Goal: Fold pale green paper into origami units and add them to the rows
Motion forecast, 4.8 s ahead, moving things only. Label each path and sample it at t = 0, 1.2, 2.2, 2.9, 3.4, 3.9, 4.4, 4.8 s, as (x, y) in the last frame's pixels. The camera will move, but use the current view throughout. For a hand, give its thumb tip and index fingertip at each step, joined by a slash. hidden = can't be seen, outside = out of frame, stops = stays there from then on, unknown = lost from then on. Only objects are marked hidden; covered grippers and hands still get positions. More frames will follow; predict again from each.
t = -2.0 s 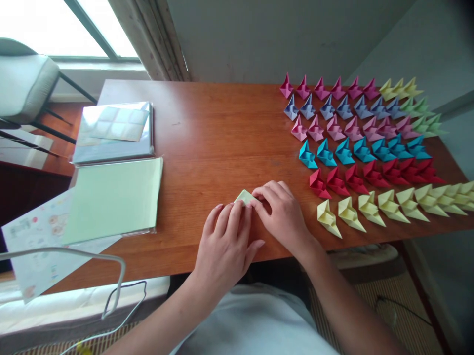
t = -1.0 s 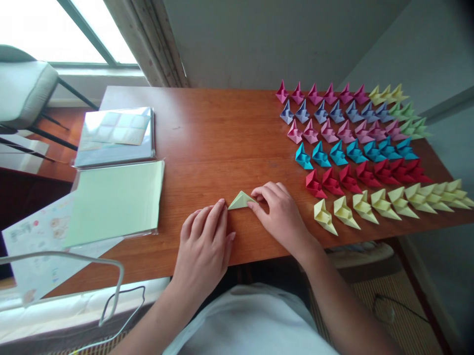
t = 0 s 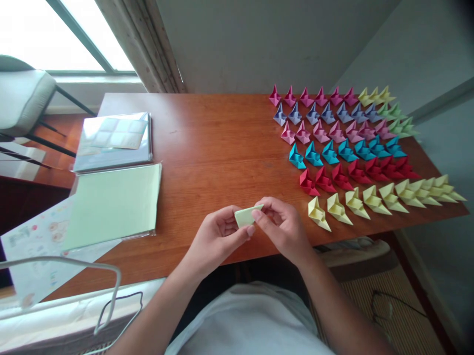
folded pale green origami paper: (247, 216) (244, 214) (245, 213) (248, 207) (247, 209) (238, 213) (236, 216) (244, 216)
left hand: (264, 233)/(250, 233) (243, 209)/(244, 215) (241, 208)/(247, 212) (241, 219)/(245, 201) (242, 219)/(245, 200) (239, 216)/(244, 207) (240, 219)/(242, 211) (249, 217)/(249, 202)
right hand: (254, 212)/(254, 218) (251, 214)/(248, 215) (251, 218)/(246, 218) (256, 214)/(252, 218) (257, 214)/(252, 219) (248, 221)/(241, 224) (242, 227)/(239, 214) (256, 220)/(240, 206)

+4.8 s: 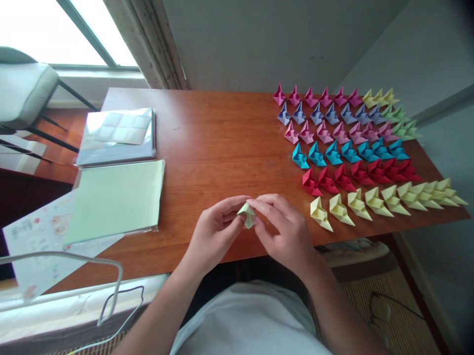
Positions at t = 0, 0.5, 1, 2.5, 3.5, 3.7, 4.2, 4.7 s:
folded pale green origami paper: (247, 214) (242, 212) (246, 213) (256, 218) (248, 202) (246, 213) (245, 209) (245, 206)
left hand: (252, 214)/(252, 200) (251, 215)/(247, 198) (255, 216)/(252, 208) (256, 218)/(257, 225) (253, 212)/(248, 224) (254, 217)/(249, 218) (234, 209)/(238, 206) (239, 218)/(250, 213)
right hand: (259, 218)/(244, 204) (262, 218)/(241, 211) (251, 211)/(250, 208) (255, 212)/(252, 214) (252, 205)/(250, 207) (250, 213)/(248, 216) (245, 200)/(243, 206) (250, 203)/(243, 204)

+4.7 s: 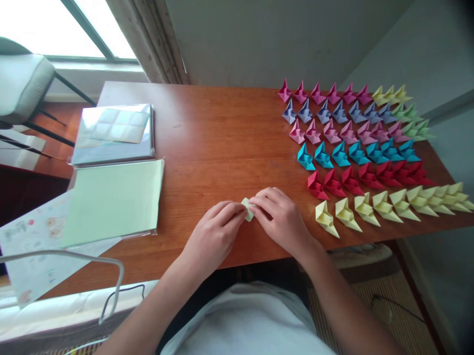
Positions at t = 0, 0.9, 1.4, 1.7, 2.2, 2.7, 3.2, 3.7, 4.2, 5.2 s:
folded pale green origami paper: (247, 209) (248, 208) (248, 209) (248, 208) (248, 209) (247, 212) (250, 208) (257, 213) (257, 217) (249, 204)
left hand: (241, 221)/(253, 217) (243, 214)/(248, 213) (243, 208)/(246, 201) (244, 204)/(245, 200) (243, 204)/(246, 195) (241, 206)/(247, 203) (254, 219)/(250, 222) (265, 222)/(260, 228) (267, 226)/(263, 228) (254, 212)/(250, 216)
right hand: (253, 206)/(245, 207) (253, 213)/(249, 215) (253, 207)/(252, 211) (251, 203)/(255, 209) (251, 203)/(254, 205) (253, 210)/(255, 211) (251, 208)/(250, 204) (254, 214)/(255, 217) (256, 212)/(259, 220) (250, 212)/(260, 224)

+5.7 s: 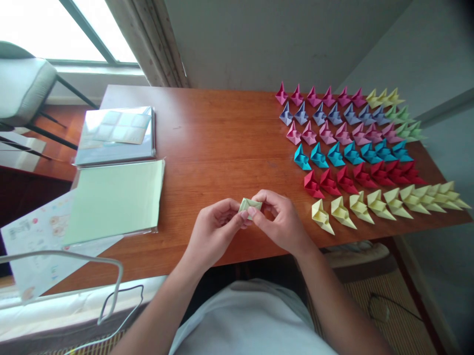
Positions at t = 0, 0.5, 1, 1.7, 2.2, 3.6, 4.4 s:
left hand: (257, 218)/(249, 221) (255, 214)/(251, 216) (247, 206)/(240, 196) (253, 208)/(245, 210) (250, 206)/(241, 210) (256, 207)/(252, 210) (254, 206)/(252, 207)
right hand: (249, 211)/(252, 214) (250, 207)/(252, 210) (261, 205)/(253, 198) (254, 208)/(252, 213) (252, 210)/(245, 212) (256, 207)/(255, 210) (253, 213)/(245, 210)

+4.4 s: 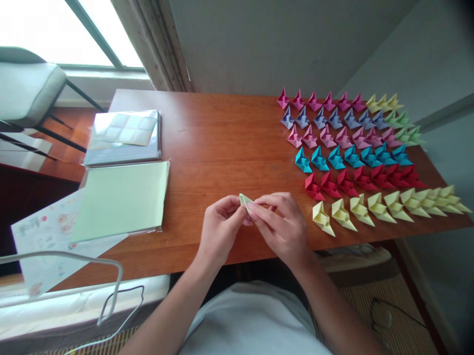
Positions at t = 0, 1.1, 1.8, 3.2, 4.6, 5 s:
folded pale green origami paper: (246, 203) (251, 206) (259, 212) (256, 210) (252, 205) (255, 214)
left hand: (255, 206)/(254, 208) (259, 210)/(257, 215) (264, 215)/(261, 224) (261, 211)/(259, 217) (262, 210)/(255, 216) (257, 219)/(257, 225)
right hand: (255, 214)/(247, 211) (258, 209)/(255, 213) (256, 207)/(256, 212) (263, 198)/(262, 209) (260, 206)/(262, 221) (259, 212)/(255, 211)

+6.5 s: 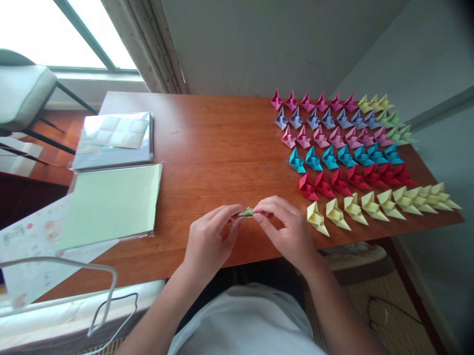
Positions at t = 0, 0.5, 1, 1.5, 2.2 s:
left hand: (242, 219)/(245, 213) (239, 219)/(246, 218) (242, 219)/(249, 219) (232, 217)/(237, 218) (221, 212)/(223, 210)
right hand: (257, 215)/(253, 216) (256, 215)/(253, 217) (256, 217)/(249, 218) (266, 214)/(263, 216) (272, 213)/(268, 216)

